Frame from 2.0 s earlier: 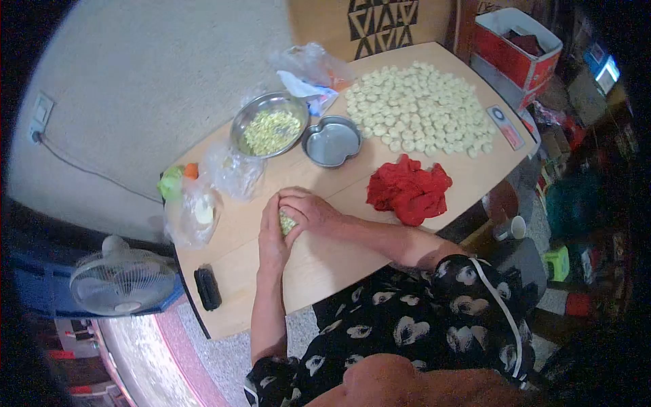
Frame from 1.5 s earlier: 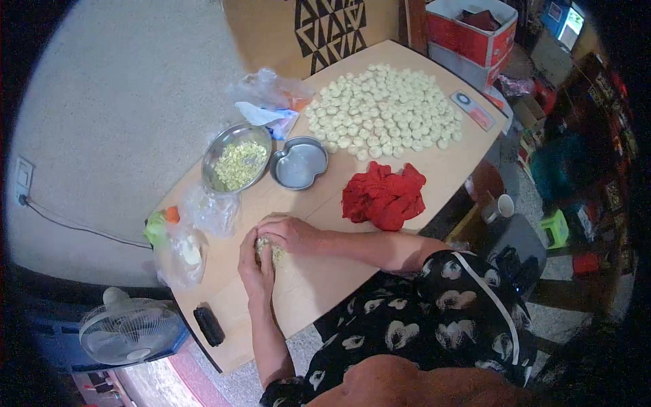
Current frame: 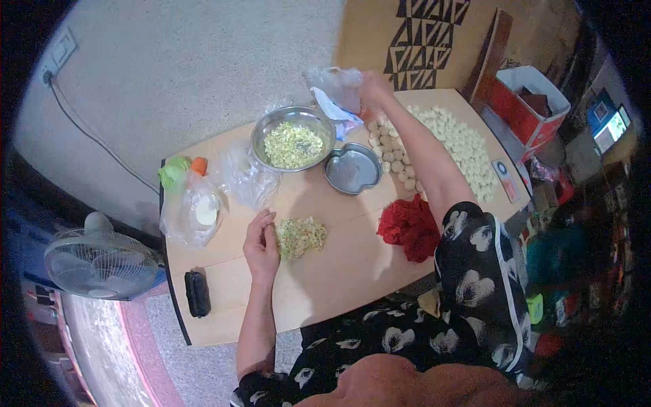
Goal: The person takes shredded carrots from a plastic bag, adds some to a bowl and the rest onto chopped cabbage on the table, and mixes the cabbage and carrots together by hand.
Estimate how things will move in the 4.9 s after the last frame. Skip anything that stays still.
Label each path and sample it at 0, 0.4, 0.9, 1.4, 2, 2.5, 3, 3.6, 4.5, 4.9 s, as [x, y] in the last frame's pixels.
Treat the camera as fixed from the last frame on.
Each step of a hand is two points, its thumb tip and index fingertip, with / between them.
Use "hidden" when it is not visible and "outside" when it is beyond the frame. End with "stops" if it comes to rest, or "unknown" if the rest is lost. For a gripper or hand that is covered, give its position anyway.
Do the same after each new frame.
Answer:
clear plastic bag of shredded carrots: [340, 90] [338, 67] [226, 184] [221, 280] [244, 289] [243, 283] [246, 279] [246, 280] [247, 273] [245, 274]
left hand: [269, 227]/[273, 216] [270, 225]/[271, 215] [192, 239]/[194, 220] [225, 324]/[216, 314] [212, 322]/[208, 309] [226, 313]/[217, 304] [212, 309]/[220, 307] [219, 307]/[222, 301] [204, 295]/[206, 288] [208, 293]/[207, 288]
right hand: [351, 86]/[359, 72] [372, 32]/[366, 35] [264, 54]/[254, 61] [249, 265]/[221, 257] [256, 288]/[261, 283] [229, 259]/[230, 247] [267, 280]/[249, 276] [238, 291]/[239, 285] [267, 126]/[262, 126] [281, 123]/[278, 123]

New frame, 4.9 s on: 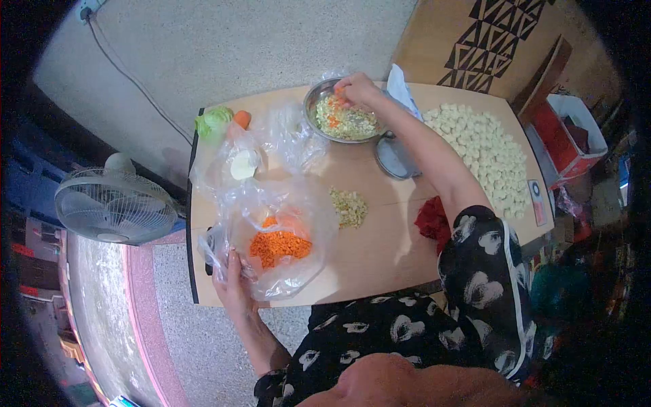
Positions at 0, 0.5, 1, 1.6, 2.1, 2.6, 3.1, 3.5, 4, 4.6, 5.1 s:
clear plastic bag of shredded carrots: [275, 238] [274, 239] [274, 246] [275, 248] [277, 241] [247, 129] [255, 92] stops
round steel bowl of chopped vegetables: [346, 111] [346, 111] [346, 111] [346, 111] [346, 111] [346, 111] [346, 111] [349, 111] [344, 118] [341, 124] [341, 124]
left hand: [233, 252]/[232, 247] [236, 253]/[235, 250] [245, 271]/[246, 266] [248, 275]/[250, 271] [246, 252]/[247, 248] [168, 92]/[173, 90] [225, 89]/[219, 94] [344, 139]/[345, 153] [328, 140]/[331, 148] [323, 149]/[325, 157] [323, 149]/[327, 156]
right hand: [338, 92]/[334, 92] [352, 92]/[350, 88] [278, 265]/[264, 250] [274, 263]/[264, 253] [259, 218]/[259, 224] [332, 59]/[326, 69] [335, 106]/[334, 102] [348, 128]/[341, 120] [342, 142]/[334, 125] [344, 134]/[336, 125] [360, 139]/[347, 125]

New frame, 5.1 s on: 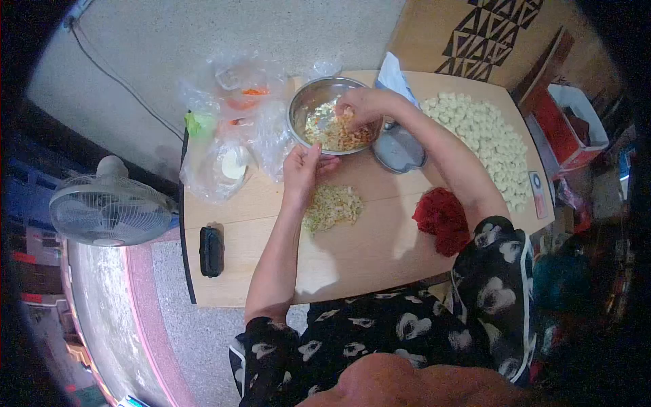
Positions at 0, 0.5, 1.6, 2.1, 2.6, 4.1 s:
clear plastic bag of shredded carrots: [242, 88] [242, 88] [240, 112] [232, 119] [239, 114] [240, 86]
round steel bowl of chopped vegetables: [335, 116] [340, 110] [343, 104] stops
left hand: [316, 144]/[320, 151] [319, 139]/[322, 147] [251, 166]/[254, 150] [253, 161]/[253, 151] [249, 159]/[250, 150] [293, 193]/[298, 186]
right hand: [354, 131]/[341, 116] [327, 126]/[319, 117] [249, 111]/[245, 107] [240, 118]/[236, 101] [241, 86]/[245, 87] [330, 188]/[320, 179]

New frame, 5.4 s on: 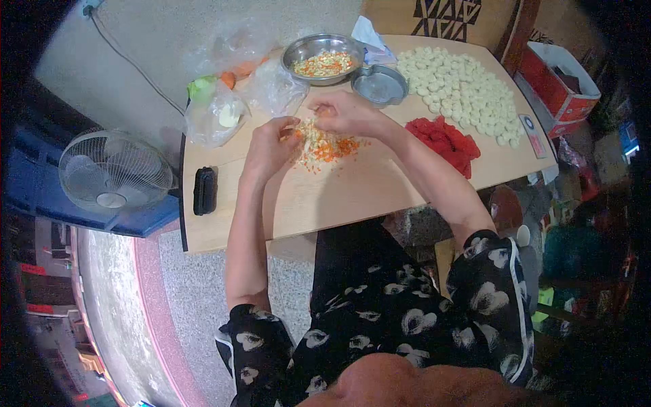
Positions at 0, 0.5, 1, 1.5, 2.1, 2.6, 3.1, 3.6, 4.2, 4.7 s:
left hand: [298, 137]/[295, 124] [313, 153]/[308, 127] [295, 146]/[292, 130] [293, 150]/[298, 136] [288, 126]/[294, 111] [302, 126]/[306, 110] [286, 125]/[289, 114] [280, 127]/[284, 120] stops
right hand: [317, 124]/[312, 107] [327, 147]/[328, 131] [326, 126]/[314, 112] [339, 135]/[329, 115] [331, 132]/[345, 100] [320, 135]/[314, 118] [330, 139]/[331, 112] [331, 163]/[336, 150] [310, 67]/[312, 54] [329, 60]/[322, 50]

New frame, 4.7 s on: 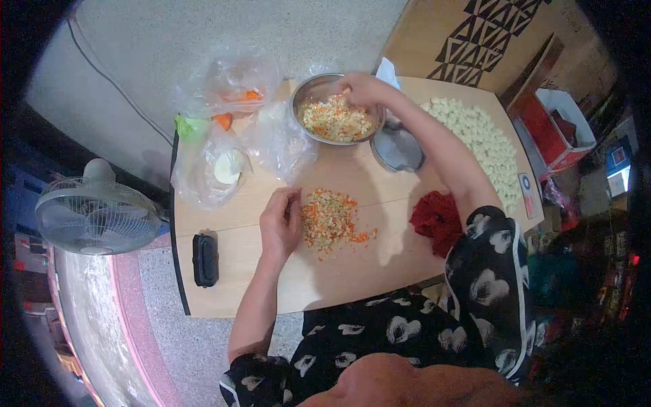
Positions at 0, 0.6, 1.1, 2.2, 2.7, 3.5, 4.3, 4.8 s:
right hand: [345, 111]/[337, 95] [327, 121]/[317, 105] [342, 93]/[337, 90] [246, 102]/[248, 98] [255, 81]/[261, 80] [248, 77]/[247, 76] [344, 135]/[342, 111] [332, 124]/[320, 110]

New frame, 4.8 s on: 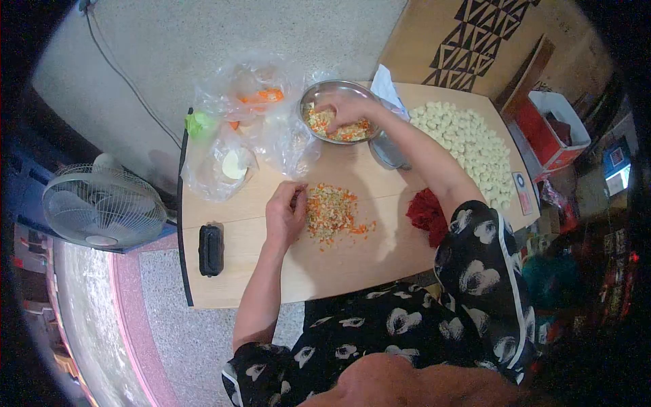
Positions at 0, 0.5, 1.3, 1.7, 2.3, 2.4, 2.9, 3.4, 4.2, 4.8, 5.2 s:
left hand: [302, 194]/[303, 187] [302, 193]/[304, 186] [303, 193]/[303, 186] [326, 229]/[318, 201] [320, 250]/[311, 222] [328, 256]/[313, 228] [370, 248]/[363, 207] [337, 246]/[304, 198] [339, 218]/[324, 183] [330, 199]/[315, 174] [337, 237]/[324, 200]
right hand: [333, 125]/[322, 112] [360, 129]/[353, 117] [356, 159]/[347, 143] [342, 217]/[332, 195] [378, 226]/[370, 208] [364, 227]/[357, 211] [378, 207]/[397, 179] [343, 177]/[350, 152] [371, 202]/[383, 175] [338, 174]/[346, 152] [391, 193]/[400, 172]

